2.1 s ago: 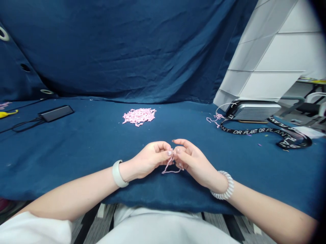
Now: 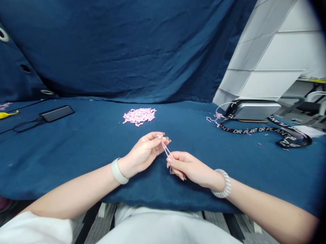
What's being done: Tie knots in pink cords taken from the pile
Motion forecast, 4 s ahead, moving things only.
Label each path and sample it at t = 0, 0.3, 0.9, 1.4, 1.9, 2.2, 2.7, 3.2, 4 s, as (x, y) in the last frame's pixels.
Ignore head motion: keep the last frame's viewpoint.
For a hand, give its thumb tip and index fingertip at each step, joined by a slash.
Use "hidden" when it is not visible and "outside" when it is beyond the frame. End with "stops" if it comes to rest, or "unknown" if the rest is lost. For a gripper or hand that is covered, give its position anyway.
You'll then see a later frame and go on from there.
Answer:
pink cord: (167, 150) (166, 149) (168, 155) (166, 155) (175, 137) (176, 150) (181, 156) (172, 141) (189, 157)
left hand: (163, 138)/(162, 136) (163, 137)/(165, 130) (169, 146)/(169, 143) (163, 138)/(162, 143) (165, 136)/(164, 139) (176, 160)/(177, 160) (177, 159)/(177, 164) (169, 151)/(169, 153) (175, 164)/(179, 163)
right hand: (167, 159)/(170, 169) (170, 157)/(172, 166) (172, 157)/(170, 161) (170, 167)/(166, 167) (178, 149)/(173, 130) (175, 170)/(168, 142) (188, 137)/(173, 135) (182, 153)/(180, 125) (199, 144)/(182, 138)

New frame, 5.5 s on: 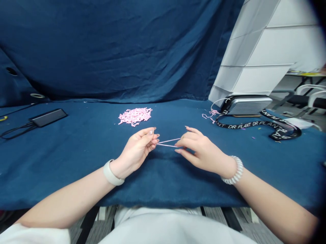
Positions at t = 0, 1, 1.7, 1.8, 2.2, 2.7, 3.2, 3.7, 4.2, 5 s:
pink cord: (168, 143) (169, 160) (169, 159) (171, 159) (164, 164) (164, 169) (163, 173) (163, 173) (171, 152) (176, 144)
left hand: (155, 132)/(156, 129) (173, 156)/(167, 133) (174, 156)/(171, 155) (174, 157)/(171, 159) (173, 152)/(170, 158) (175, 160)/(169, 166) (176, 164)/(169, 170) (175, 162)/(168, 170) (173, 153)/(170, 159) (164, 142)/(163, 155)
right hand: (180, 152)/(175, 149) (171, 155)/(163, 153) (171, 149)/(169, 153) (172, 147)/(169, 150) (172, 155)/(164, 149) (171, 165)/(167, 159) (169, 167)/(166, 161) (168, 164)/(165, 163) (179, 139)/(178, 143) (195, 121)/(196, 127)

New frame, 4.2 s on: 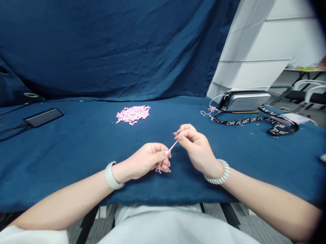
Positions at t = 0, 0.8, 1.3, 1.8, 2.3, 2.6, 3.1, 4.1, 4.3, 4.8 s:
pink cord: (169, 150) (174, 142) (167, 158) (166, 156) (167, 156) (167, 154) (166, 155) (163, 158) (162, 160) (162, 165)
left hand: (172, 151)/(169, 158) (162, 140)/(162, 153) (157, 136)/(160, 144) (165, 143)/(167, 141) (167, 143)/(164, 148) (166, 142)/(163, 149) (168, 144)/(165, 152) (169, 148)/(164, 156) (170, 151)/(164, 158) (173, 156)/(166, 168)
right hand: (177, 137)/(176, 141) (193, 118)/(194, 124) (170, 141)/(171, 146) (176, 139)/(177, 144) (176, 144)/(177, 147) (174, 144)/(174, 150) (171, 148)/(170, 151) (167, 148)/(166, 151) (166, 152)/(165, 151) (165, 158)/(158, 152)

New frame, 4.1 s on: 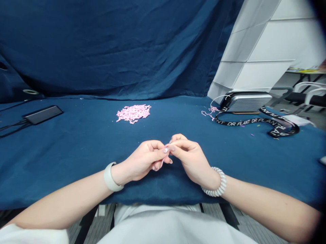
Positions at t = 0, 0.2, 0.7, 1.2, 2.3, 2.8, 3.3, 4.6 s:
pink cord: (165, 158) (163, 160) (163, 165) (161, 167) (172, 158) (172, 156) (172, 157) (173, 146)
left hand: (171, 148)/(165, 156) (172, 151)/(165, 158) (175, 156)/(167, 168) (173, 154)/(167, 165) (173, 159)/(172, 166) (175, 157)/(173, 162) (175, 159)/(171, 166) (166, 151)/(167, 158)
right hand: (168, 148)/(167, 150) (167, 151)/(166, 151) (166, 157)/(159, 152) (168, 155)/(168, 158) (169, 145)/(178, 165) (169, 149)/(179, 160) (173, 153)/(181, 158) (179, 137)/(189, 147)

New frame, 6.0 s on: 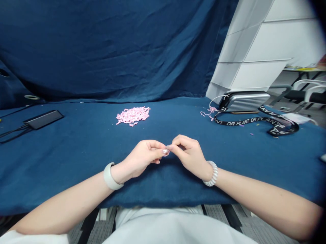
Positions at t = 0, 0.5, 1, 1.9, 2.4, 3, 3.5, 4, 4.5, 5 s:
pink cord: (168, 150) (167, 166) (171, 164) (167, 150) (167, 154) (166, 154) (167, 157) (167, 158) (168, 161) (167, 162)
left hand: (171, 150)/(167, 153) (176, 169)/(169, 168) (175, 162)/(170, 164) (167, 149)/(165, 150) (168, 150)/(163, 154) (168, 152)/(163, 156) (170, 154)/(166, 158) (169, 155)/(165, 159) (172, 157)/(167, 163) (163, 152)/(162, 150)
right hand: (169, 146)/(173, 152) (166, 162)/(170, 164) (167, 147)/(172, 164) (171, 149)/(172, 155) (171, 158)/(173, 161) (171, 155)/(168, 155) (171, 157)/(167, 157) (170, 159)/(165, 159) (170, 160)/(170, 161) (170, 161)/(171, 163)

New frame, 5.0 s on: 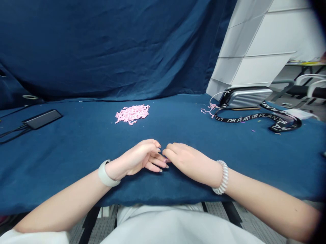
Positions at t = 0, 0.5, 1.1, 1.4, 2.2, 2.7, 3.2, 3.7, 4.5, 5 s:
pink cord: (167, 160) (168, 154) (171, 139) (168, 142) (166, 145) (166, 143) (166, 144) (165, 144) (164, 147) (162, 143)
left hand: (162, 150)/(162, 148) (159, 144)/(162, 146) (167, 148)/(168, 137) (164, 141)/(164, 139) (168, 147)/(164, 147) (164, 144)/(164, 144) (166, 146)/(164, 149) (163, 144)/(161, 147) (164, 146)/(162, 151) (162, 143)/(163, 141)
right hand: (170, 159)/(170, 161) (172, 154)/(175, 157) (176, 142)/(180, 146) (174, 143)/(170, 145) (167, 146)/(164, 148) (167, 144)/(165, 146) (167, 145)/(165, 147) (168, 146)/(167, 147) (163, 149)/(167, 155) (165, 146)/(167, 154)

